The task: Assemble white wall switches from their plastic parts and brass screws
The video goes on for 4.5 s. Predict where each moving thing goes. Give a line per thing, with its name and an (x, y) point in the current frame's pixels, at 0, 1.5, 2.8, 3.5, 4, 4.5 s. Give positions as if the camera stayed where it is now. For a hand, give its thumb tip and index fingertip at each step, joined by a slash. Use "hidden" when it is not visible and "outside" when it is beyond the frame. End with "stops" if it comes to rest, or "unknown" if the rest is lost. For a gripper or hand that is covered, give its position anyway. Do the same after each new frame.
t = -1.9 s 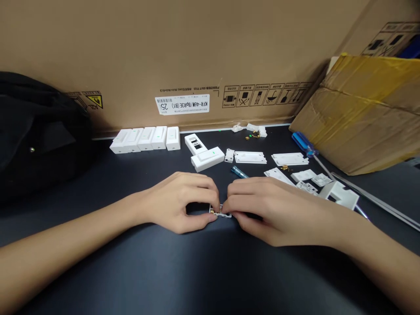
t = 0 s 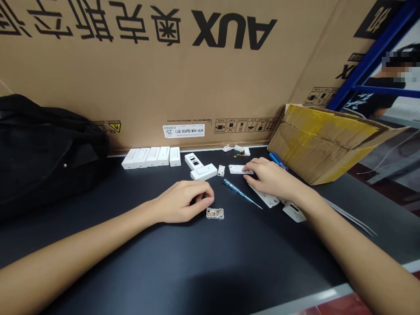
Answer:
left hand: (211, 200)/(210, 202) (201, 179)/(203, 172) (214, 222)/(217, 203) (212, 217)/(216, 205) stops
right hand: (247, 174)/(244, 174) (226, 172)/(226, 167) (257, 175)/(261, 173) (257, 191)/(257, 182) (271, 170)/(272, 169) (297, 188)/(288, 182)

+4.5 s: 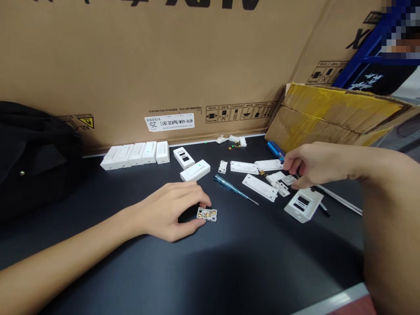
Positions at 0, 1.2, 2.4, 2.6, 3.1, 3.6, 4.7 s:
small white plastic switch module cover: (289, 179) (212, 186) (198, 186) (199, 185) (198, 184) (197, 185) (200, 194)
left hand: (203, 220)/(208, 210) (201, 201)/(203, 186) (193, 192)/(193, 177) (192, 192)/(193, 177) (192, 191)/(190, 177) (193, 192)/(189, 179) (192, 197)/(195, 181)
right hand: (298, 181)/(288, 174) (213, 193)/(212, 188) (205, 191)/(194, 191) (208, 188)/(201, 193) (204, 185)/(201, 191) (202, 185)/(200, 194) (200, 204)/(198, 198)

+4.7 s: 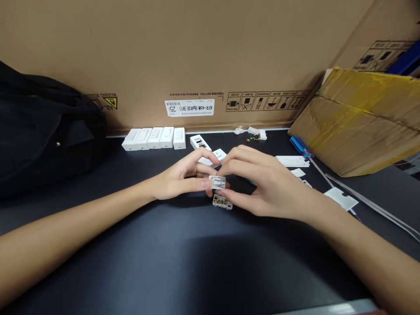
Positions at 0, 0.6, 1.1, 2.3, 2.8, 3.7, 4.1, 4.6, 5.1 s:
small white plastic switch module cover: (217, 182) (216, 185) (224, 175) (227, 179) (224, 185) (225, 184) (225, 190) (222, 198) (224, 197)
left hand: (214, 183)/(217, 168) (211, 189)/(212, 171) (215, 175)/(211, 176) (217, 191)/(209, 182) (216, 214)/(212, 190) (215, 210)/(212, 191) (216, 211)/(211, 190) (214, 209)/(212, 191) (214, 208)/(214, 191)
right hand: (221, 191)/(219, 184) (222, 206)/(216, 185) (226, 186)/(221, 180) (226, 182)/(231, 181) (225, 190)/(237, 190) (228, 187)/(239, 191) (230, 195)/(236, 198) (228, 204)/(233, 208) (229, 203)/(228, 202)

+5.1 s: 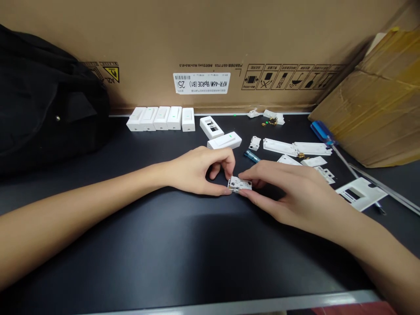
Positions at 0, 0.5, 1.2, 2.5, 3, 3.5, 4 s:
small white switch base with brass contacts: (238, 188) (239, 189) (241, 189) (240, 241) outside outside outside
small white plastic switch module cover: (240, 183) (240, 184) (241, 184) (240, 229) outside outside outside
left hand: (228, 194)/(229, 176) (228, 194)/(230, 179) (231, 193)/(230, 188) (234, 244)/(223, 234) outside outside outside
right hand: (246, 189)/(244, 188) (243, 191)/(243, 192) (242, 193)/(244, 193) (242, 245)/(243, 235) outside (263, 314)/(268, 300) outside

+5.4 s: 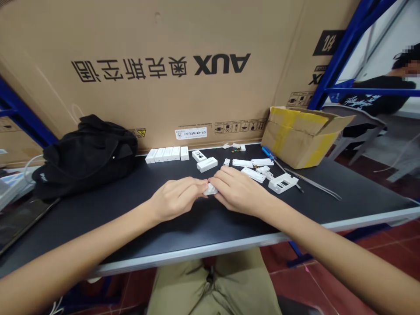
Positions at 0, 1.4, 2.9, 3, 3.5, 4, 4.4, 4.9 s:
small white switch base with brass contacts: (211, 191) (210, 182) (216, 183) (215, 183) (213, 183) stops
small white plastic switch module cover: (211, 188) (210, 180) (216, 181) (215, 181) (213, 181) stops
left hand: (201, 191)/(206, 189) (200, 174)/(205, 176) (208, 180)/(210, 182) (207, 180)/(209, 183) (206, 179)/(209, 182) (209, 179)/(210, 174) (212, 181)/(212, 173) (210, 177)/(210, 175)
right hand: (214, 189)/(214, 189) (211, 185)/(217, 188) (217, 187)/(222, 185) (216, 187)/(222, 185) (213, 188)/(222, 186) (214, 181)/(218, 185) (213, 183)/(215, 186) (212, 184)/(214, 186)

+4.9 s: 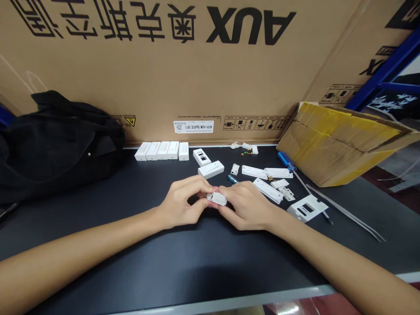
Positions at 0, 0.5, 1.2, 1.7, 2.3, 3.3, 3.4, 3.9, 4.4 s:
small white switch base with brass contacts: (217, 200) (216, 187) (218, 184) (216, 183) (221, 191) (220, 199) (220, 198) (217, 188) (216, 185)
small white plastic switch module cover: (217, 198) (216, 185) (219, 181) (216, 180) (221, 187) (220, 196) (220, 195) (217, 185) (216, 182)
left hand: (215, 199)/(216, 197) (213, 193)/(212, 185) (213, 179)/(215, 177) (218, 188)/(213, 180) (218, 194)/(218, 187) (218, 199)/(224, 195) (217, 196)/(222, 194) (218, 187)/(222, 185) (216, 187)/(221, 182)
right hand: (216, 203)/(218, 203) (216, 191)/(210, 188) (219, 187)/(217, 182) (223, 187)/(224, 187) (220, 199)/(229, 197) (217, 204)/(236, 213) (216, 203)/(234, 212) (214, 189)/(229, 204) (215, 192)/(224, 203)

